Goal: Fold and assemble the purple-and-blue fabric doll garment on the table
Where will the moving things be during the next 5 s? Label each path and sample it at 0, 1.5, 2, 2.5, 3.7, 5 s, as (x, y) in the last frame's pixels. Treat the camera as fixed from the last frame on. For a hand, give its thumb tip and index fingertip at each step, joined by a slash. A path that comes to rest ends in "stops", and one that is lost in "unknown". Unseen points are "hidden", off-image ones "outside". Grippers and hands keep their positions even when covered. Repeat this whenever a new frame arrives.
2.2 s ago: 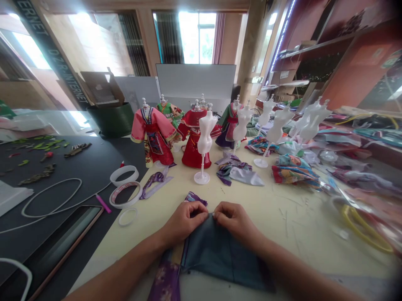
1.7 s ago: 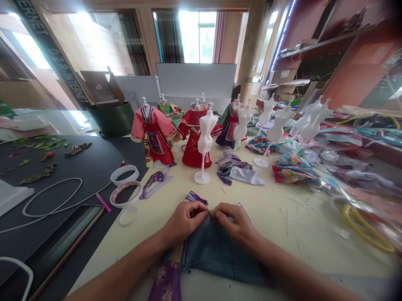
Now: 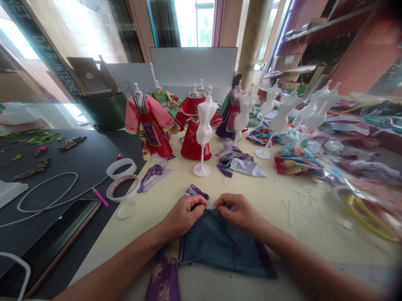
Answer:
left hand: (208, 207)/(210, 212) (211, 217)/(210, 220) (213, 219)/(212, 222) (214, 209)/(211, 215) (206, 206)/(211, 204) (206, 207)/(210, 209)
right hand: (222, 209)/(214, 212) (217, 213)/(214, 218) (215, 214)/(211, 219) (222, 209)/(214, 205) (214, 205)/(212, 212) (215, 209)/(216, 218)

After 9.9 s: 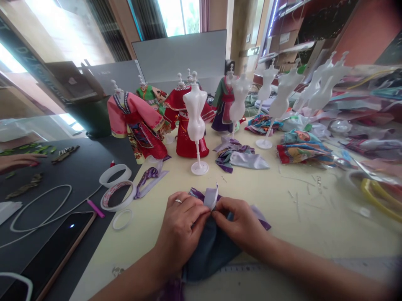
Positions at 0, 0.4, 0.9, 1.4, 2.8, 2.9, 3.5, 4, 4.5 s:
left hand: (205, 211)/(209, 213) (205, 209)/(210, 212) (206, 210)/(209, 212) (205, 212)/(209, 217) (204, 214)/(206, 221) (205, 214)/(206, 221) (204, 214)/(206, 222) (207, 210)/(209, 215) (206, 211)/(211, 215)

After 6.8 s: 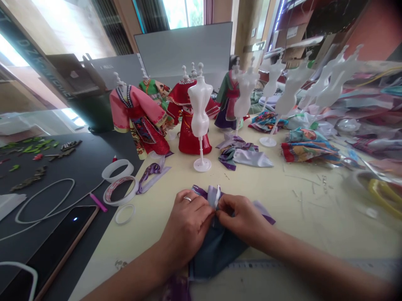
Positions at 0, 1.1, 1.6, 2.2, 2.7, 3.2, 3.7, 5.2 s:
purple-and-blue fabric doll garment: (212, 244) (212, 241) (212, 242) (212, 242) (213, 242) (213, 241) (212, 240) (215, 235)
left hand: (210, 209)/(216, 216) (208, 207)/(210, 213) (211, 209)/(212, 207) (206, 204)/(208, 209) (207, 205)/(212, 208) (212, 205)/(216, 209) (212, 207)/(207, 211) unknown
right hand: (223, 214)/(225, 219) (218, 208)/(220, 212) (219, 208)/(221, 212) (219, 209)/(223, 214) (221, 209)/(225, 214) (221, 208)/(225, 213) (222, 208)/(223, 212) (227, 203)/(229, 207)

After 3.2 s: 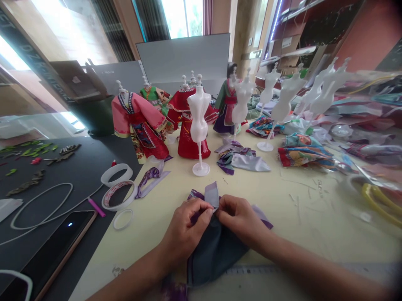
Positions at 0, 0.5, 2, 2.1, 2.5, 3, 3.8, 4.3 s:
purple-and-blue fabric doll garment: (211, 246) (211, 246) (213, 240) (213, 242) (220, 245) (220, 238) (221, 243) (224, 243)
left hand: (210, 210)/(214, 214) (210, 212)/(206, 216) unknown
right hand: (219, 213)/(223, 218) (220, 213)/(221, 217) (225, 208)/(226, 212) (224, 208)/(226, 212) (222, 209)/(226, 211) (234, 187)/(232, 185) (216, 179)/(211, 179) (242, 176)/(239, 175)

